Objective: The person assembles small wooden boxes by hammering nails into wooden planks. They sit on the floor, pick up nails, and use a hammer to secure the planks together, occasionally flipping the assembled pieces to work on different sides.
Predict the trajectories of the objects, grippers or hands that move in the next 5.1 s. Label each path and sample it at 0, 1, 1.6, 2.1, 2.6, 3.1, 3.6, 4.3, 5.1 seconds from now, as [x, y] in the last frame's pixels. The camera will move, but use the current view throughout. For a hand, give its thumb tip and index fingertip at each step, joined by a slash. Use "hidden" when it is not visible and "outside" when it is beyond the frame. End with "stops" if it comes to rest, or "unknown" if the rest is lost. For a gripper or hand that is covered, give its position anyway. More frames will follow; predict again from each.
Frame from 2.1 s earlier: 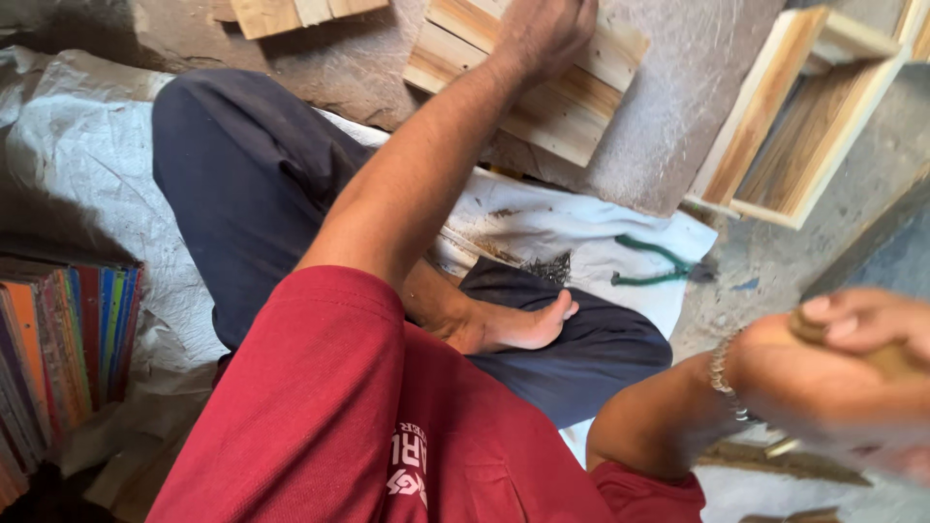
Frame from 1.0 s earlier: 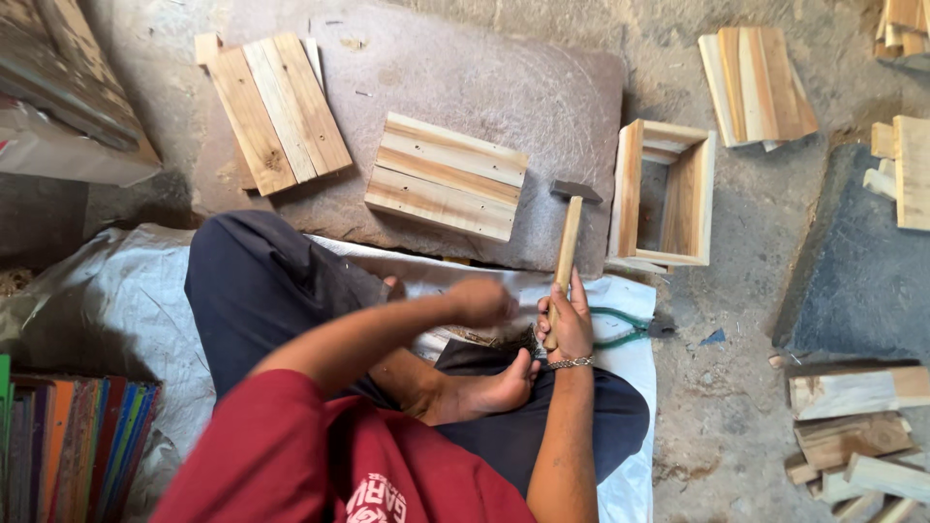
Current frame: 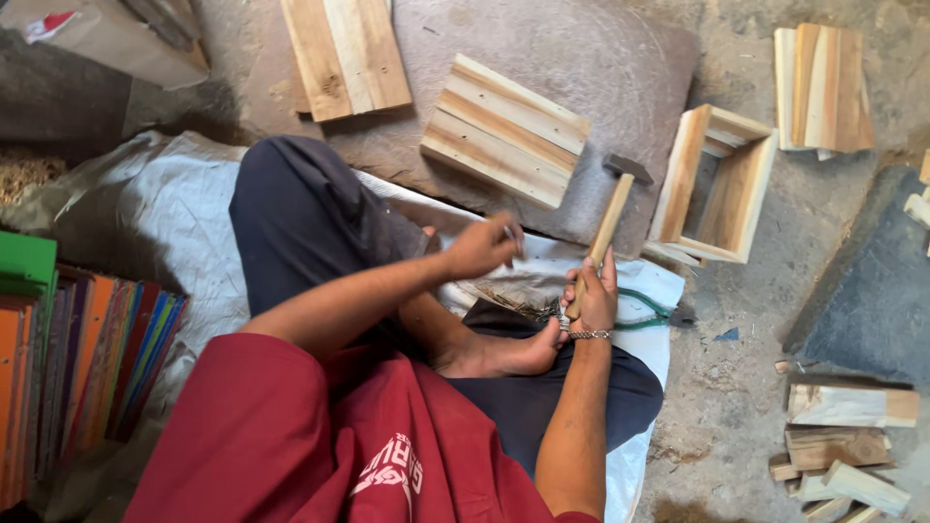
wooden-handled hammer: [609, 221] [596, 163] [598, 167] [592, 196] [502, 75] [526, 43] [660, 7] [705, 157] [480, 249]
wooden box with striped plank base: [506, 131] [506, 131] [506, 131] [506, 131] [496, 124] [487, 126] [494, 119] [488, 110] [490, 112]
left hand: [519, 243]/[519, 242] [469, 55]/[471, 42] [472, 52]/[476, 46] [473, 63]/[475, 41] [470, 65]/[450, 5] [471, 66]/[450, 8] [457, 65]/[445, 18] [447, 45]/[442, 21] [465, 31]/[464, 13]
right hand: [589, 261]/[606, 240] [495, 64]/[492, 55] [564, 190]/[589, 172] [577, 232]/[580, 221] [497, 155]/[519, 113] [508, 145]/[528, 100] [586, 119]/[643, 72] [585, 130]/[629, 98] [462, 296]/[489, 267]

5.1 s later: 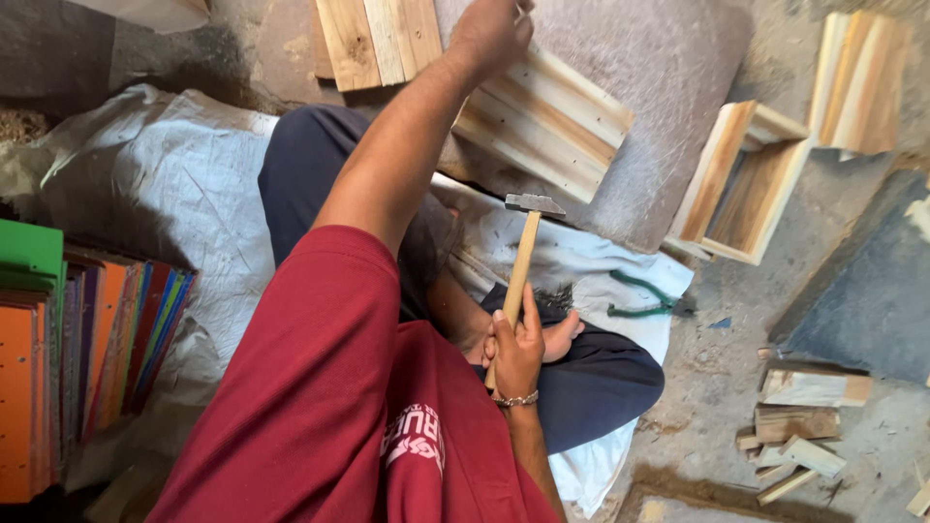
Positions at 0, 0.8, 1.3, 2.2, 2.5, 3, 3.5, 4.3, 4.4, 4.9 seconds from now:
wooden-handled hammer: [522, 269] [622, 288] [599, 267] [613, 245] [606, 248] [600, 236] [606, 238] [628, 228] stops
wooden box with striped plank base: [541, 119] [567, 127] [525, 107] stops
left hand: [524, 25]/[525, 5] [522, 133]/[522, 76] [505, 171]/[512, 134] [528, 330]/[525, 326] [522, 328]/[518, 323] [495, 308]/[503, 312] [542, 228]/[548, 218] [618, 105]/[623, 100] [621, 107]/[627, 103] [617, 115]/[628, 108]
right hand: [498, 314]/[525, 283] [587, 311]/[623, 292] [581, 303]/[603, 275] [586, 278]/[607, 257] [580, 281]/[602, 262] [575, 274]/[593, 257] [582, 271]/[600, 251] [608, 265]/[622, 242] stops

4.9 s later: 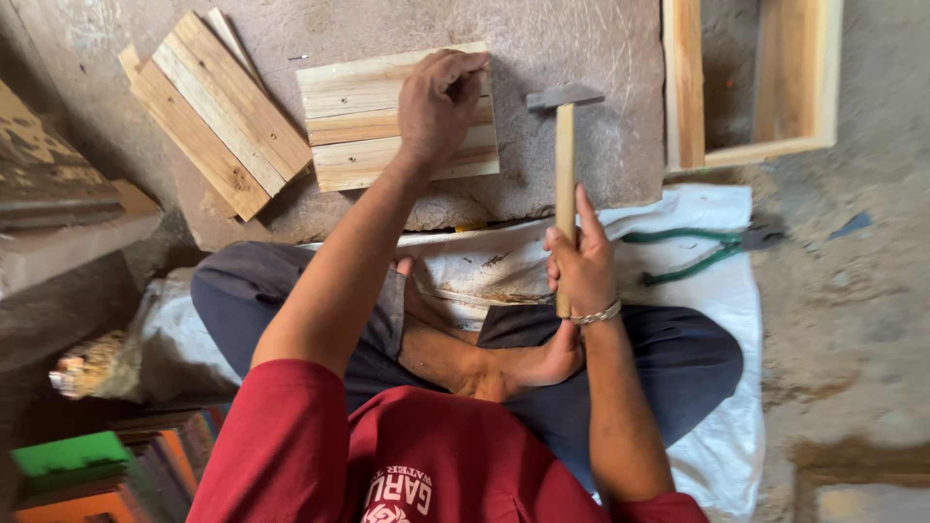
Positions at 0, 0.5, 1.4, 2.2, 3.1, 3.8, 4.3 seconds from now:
wooden-handled hammer: [565, 174] [512, 139] [760, 184] [526, 138] [587, 192] [589, 171] [592, 182]
left hand: [480, 72]/[484, 59] [490, 94]/[450, 20] [464, 91]/[442, 29] [457, 84]/[443, 38] [532, 310]/[533, 298] [535, 288]/[533, 284] [462, 156]/[467, 155]
right hand: [550, 232]/[577, 186] [515, 217]/[536, 158] [614, 243]/[704, 214] [525, 223]/[542, 181] [566, 240]/[596, 198] [569, 224]/[596, 185] [575, 229]/[600, 186]

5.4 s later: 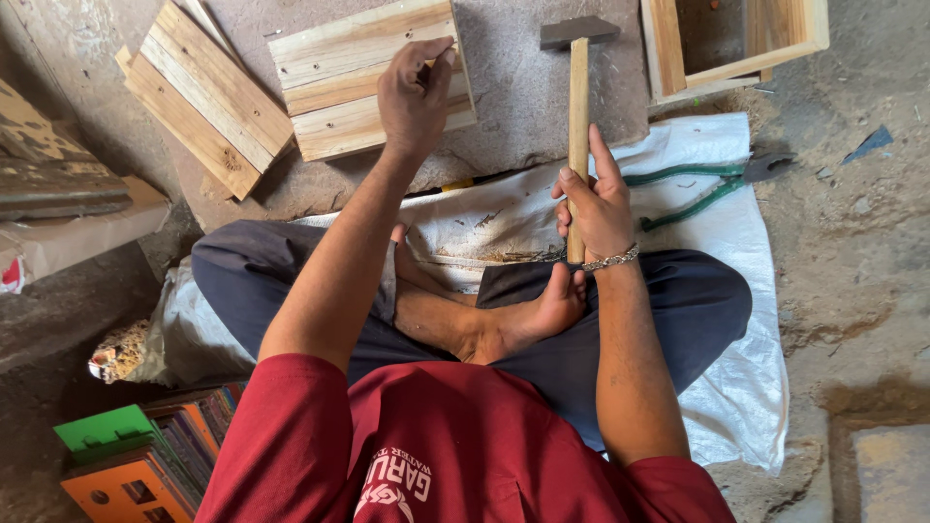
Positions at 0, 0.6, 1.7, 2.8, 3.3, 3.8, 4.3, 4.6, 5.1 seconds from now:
wooden-handled hammer: [578, 119] [509, 94] [531, 106] [568, 142] [570, 139] [577, 143] [572, 139] [570, 135] [574, 123]
left hand: [450, 54]/[450, 47] [462, 71]/[427, 14] [449, 73]/[405, 18] [451, 87]/[431, 55] [549, 268]/[550, 263] [532, 242]/[537, 242] [495, 227]/[506, 206] [498, 236]/[509, 222] [452, 78]/[453, 75]
right hand: [565, 171]/[592, 125] [516, 191]/[529, 140] [520, 191]/[529, 147] [552, 196]/[584, 147] [555, 192]/[583, 142] [561, 190]/[592, 140] [560, 188]/[588, 138] [559, 184]/[586, 135] [561, 181]/[587, 131]

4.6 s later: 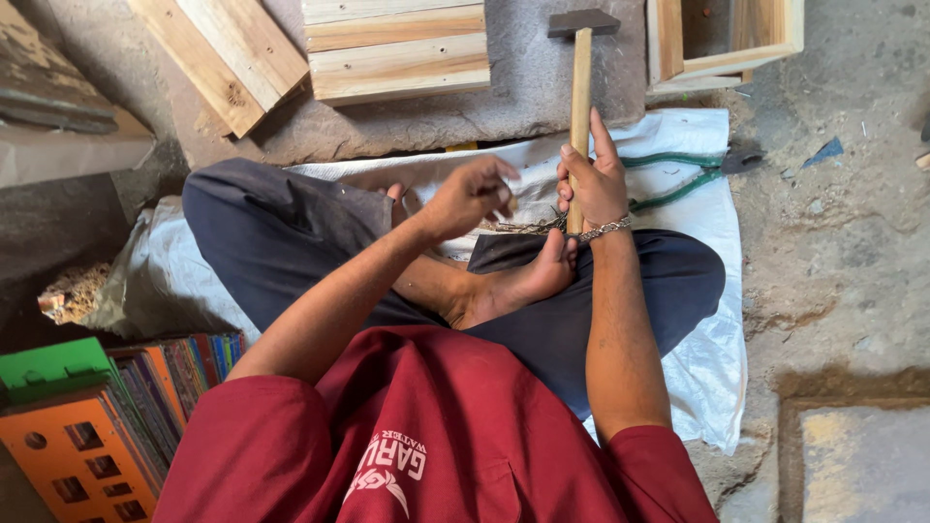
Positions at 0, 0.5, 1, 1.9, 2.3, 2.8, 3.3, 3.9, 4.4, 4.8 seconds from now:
wooden-handled hammer: [580, 105] [584, 94] [585, 94] [520, 77] [526, 69] [579, 54] [718, 156] [527, 126] [592, 160] [597, 164]
wooden box with striped plank base: [397, 41] [397, 41] [397, 41] [406, 35] [403, 43] [408, 47] [410, 43] [410, 48] [431, 30] [432, 47]
left hand: [502, 193]/[514, 180] [476, 34]/[479, 31] [481, 38]/[488, 26] [489, 52]/outside [487, 52]/outside [465, 51]/outside [462, 47]/outside [460, 44]/outside [422, 50]/outside [427, 77]/outside
right hand: [565, 148]/[592, 109] [567, 146]/[594, 104] [572, 141]/[597, 102] [522, 159]/[536, 104] [528, 167]/[547, 121] [543, 149]/[557, 125] [639, 159]/[759, 159] [535, 196]/[545, 146] [575, 202]/[606, 164] [581, 206]/[611, 170]

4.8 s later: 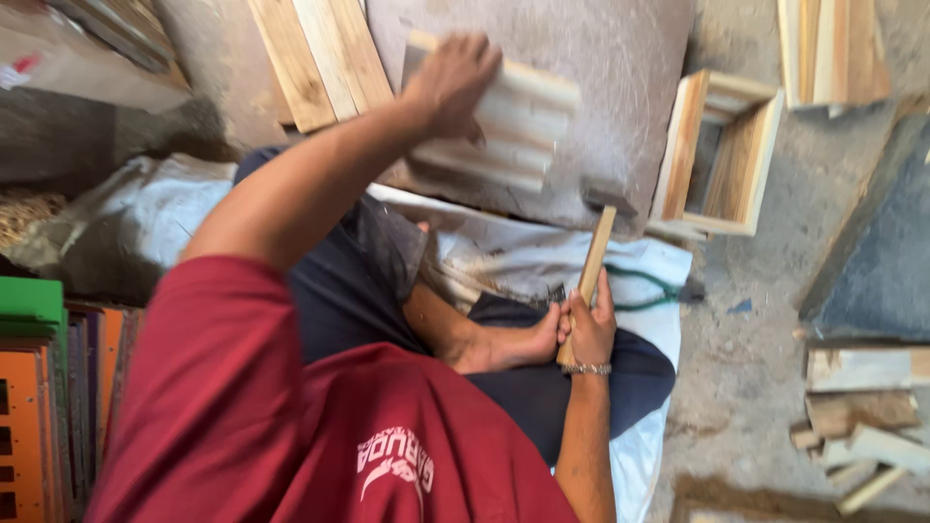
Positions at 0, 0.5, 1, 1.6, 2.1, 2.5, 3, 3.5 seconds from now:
wooden-handled hammer: [594, 259] [597, 262] [600, 264] [606, 264] [588, 215] [611, 207] [622, 216] [625, 219]
wooden box with striped plank base: [491, 113] [484, 209] hidden hidden hidden hidden hidden hidden
open rectangular wooden frame: [719, 153] [719, 153] [719, 153] [719, 153] [719, 153] [743, 146] [771, 98] [518, 91]
left hand: [481, 138]/[492, 57] [455, 208]/[476, 184] outside [552, 219]/[583, 179] [604, 274]/[618, 247] [711, 230]/[717, 206] [878, 29]/[847, 48] [447, 75]/[460, 95]
right hand: [575, 291]/[601, 266] [580, 292]/[603, 265] [584, 296]/[606, 271] [590, 292]/[611, 267] [576, 262]/[573, 252] [594, 258]/[597, 243] [606, 260]/[625, 229] [602, 256]/[625, 232]

